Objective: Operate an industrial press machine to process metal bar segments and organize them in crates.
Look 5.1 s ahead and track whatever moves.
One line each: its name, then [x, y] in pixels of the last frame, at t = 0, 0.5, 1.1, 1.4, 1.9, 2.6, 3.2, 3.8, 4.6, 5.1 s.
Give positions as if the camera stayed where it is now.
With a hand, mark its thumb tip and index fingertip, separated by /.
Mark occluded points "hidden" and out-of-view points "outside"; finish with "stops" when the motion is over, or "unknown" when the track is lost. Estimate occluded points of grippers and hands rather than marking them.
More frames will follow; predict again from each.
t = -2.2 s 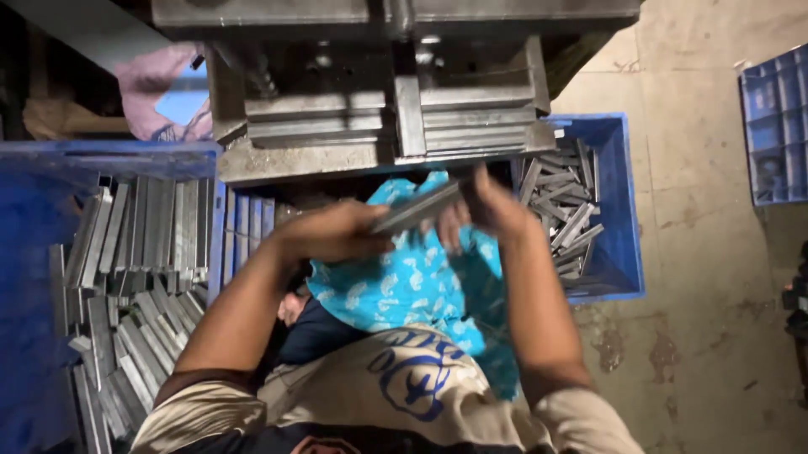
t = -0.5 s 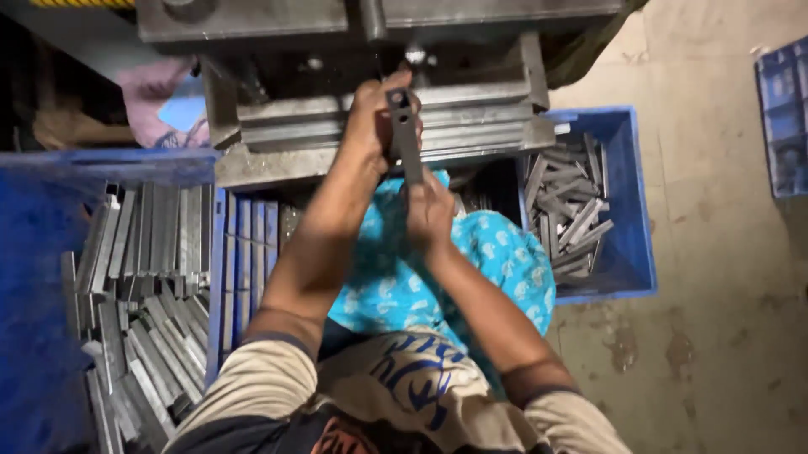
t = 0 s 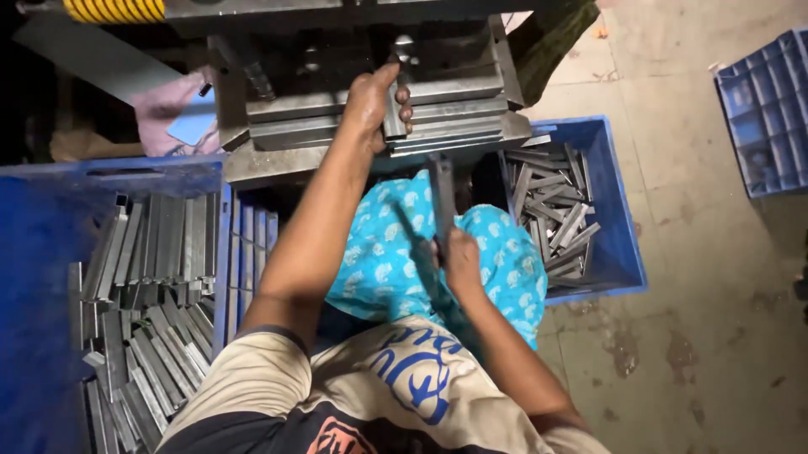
square steel tube segment: [394, 108] [450, 158] [469, 191] [489, 241] [581, 329] hidden hidden hidden hidden hidden
square steel tube segment: [443, 206] [516, 242] [537, 222] [502, 249] [592, 334] hidden hidden hidden hidden hidden
square steel tube segment: hidden hidden hidden hidden hidden hidden [466, 149] [481, 178] [368, 200] [400, 134]
square steel tube segment: hidden hidden hidden hidden hidden hidden [465, 139] [492, 180] [419, 206] [450, 217]
left hand: [394, 61]/[400, 76] [444, 160]/[452, 174] [470, 213]/[487, 206] [474, 280]/[483, 247] [425, 247]/[423, 234] [429, 241]/[425, 230] [417, 182]/[401, 154] [423, 227]/[427, 220] [377, 224]/[386, 217] [407, 115]/[420, 110]
right hand: [458, 228]/[434, 250] [492, 309]/[485, 272] [486, 278]/[508, 240] [489, 299]/[489, 277] [590, 335]/[580, 333] [576, 260]/[566, 259] [471, 218]/[459, 220] [451, 223]/[443, 223] [417, 240]/[423, 244] [460, 243]/[444, 248]

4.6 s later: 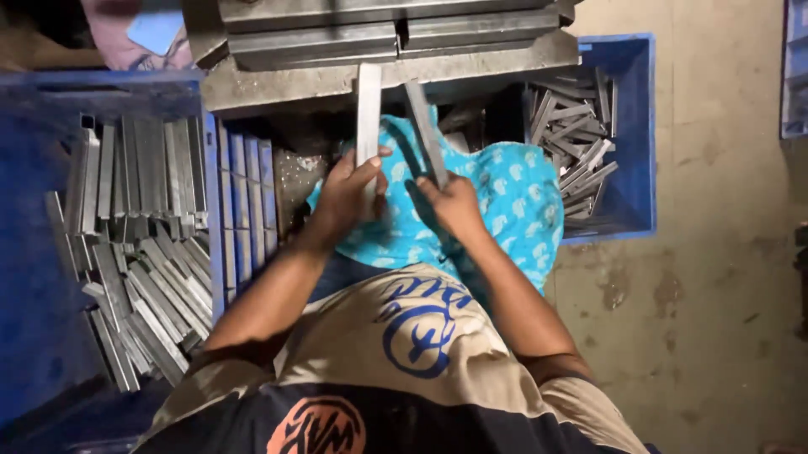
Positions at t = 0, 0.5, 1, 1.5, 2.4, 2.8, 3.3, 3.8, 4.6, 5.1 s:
square steel tube segment: [367, 129] [411, 43] [409, 11] [414, 12] [424, 37] [446, 29] [428, 53] [427, 43] [436, 186] [392, 89]
square steel tube segment: [427, 139] [463, 156] [428, 112] [453, 151] [442, 198] [402, 127] [365, 84] [381, 66] [421, 49] [435, 33]
left hand: [377, 158]/[388, 150] [421, 16]/[439, 12] outside/[433, 3] [406, 17]/[429, 17] [433, 92]/[432, 82] [409, 180]/[420, 157] [380, 82]/[393, 76] [393, 76]/[397, 81] outside/[429, 15] [403, 139]/[416, 116]
right hand: [421, 178]/[427, 183] [471, 188]/[451, 190] [451, 149]/[426, 149] [467, 189]/[446, 197] [502, 220]/[457, 218] [460, 23]/[421, 60] [422, 16]/[413, 38] [416, 89]/[417, 120] [462, 212]/[443, 219] [441, 15]/[420, 33]

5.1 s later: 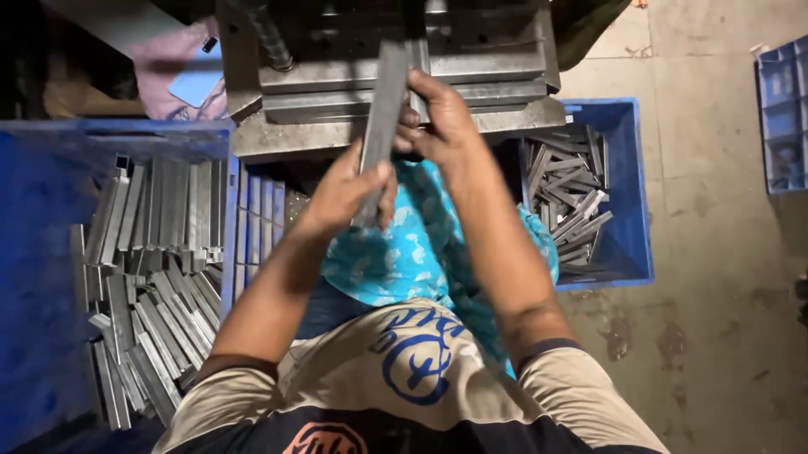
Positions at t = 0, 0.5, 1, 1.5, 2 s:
square steel tube segment: [380, 132] [416, 94] [425, 75] [469, 219] [502, 243]
square steel tube segment: [418, 83] [464, 233] [406, 158] [411, 94] [430, 104]
left hand: [391, 175]/[403, 154] [419, 40]/[426, 47] [399, 204]/[411, 183] [413, 41]/[419, 54] [436, 64]/[447, 78]
right hand: [424, 67]/[405, 82] [474, 262]/[457, 275] [461, 77]/[415, 109] [469, 254]/[464, 281] [499, 287]/[480, 261]

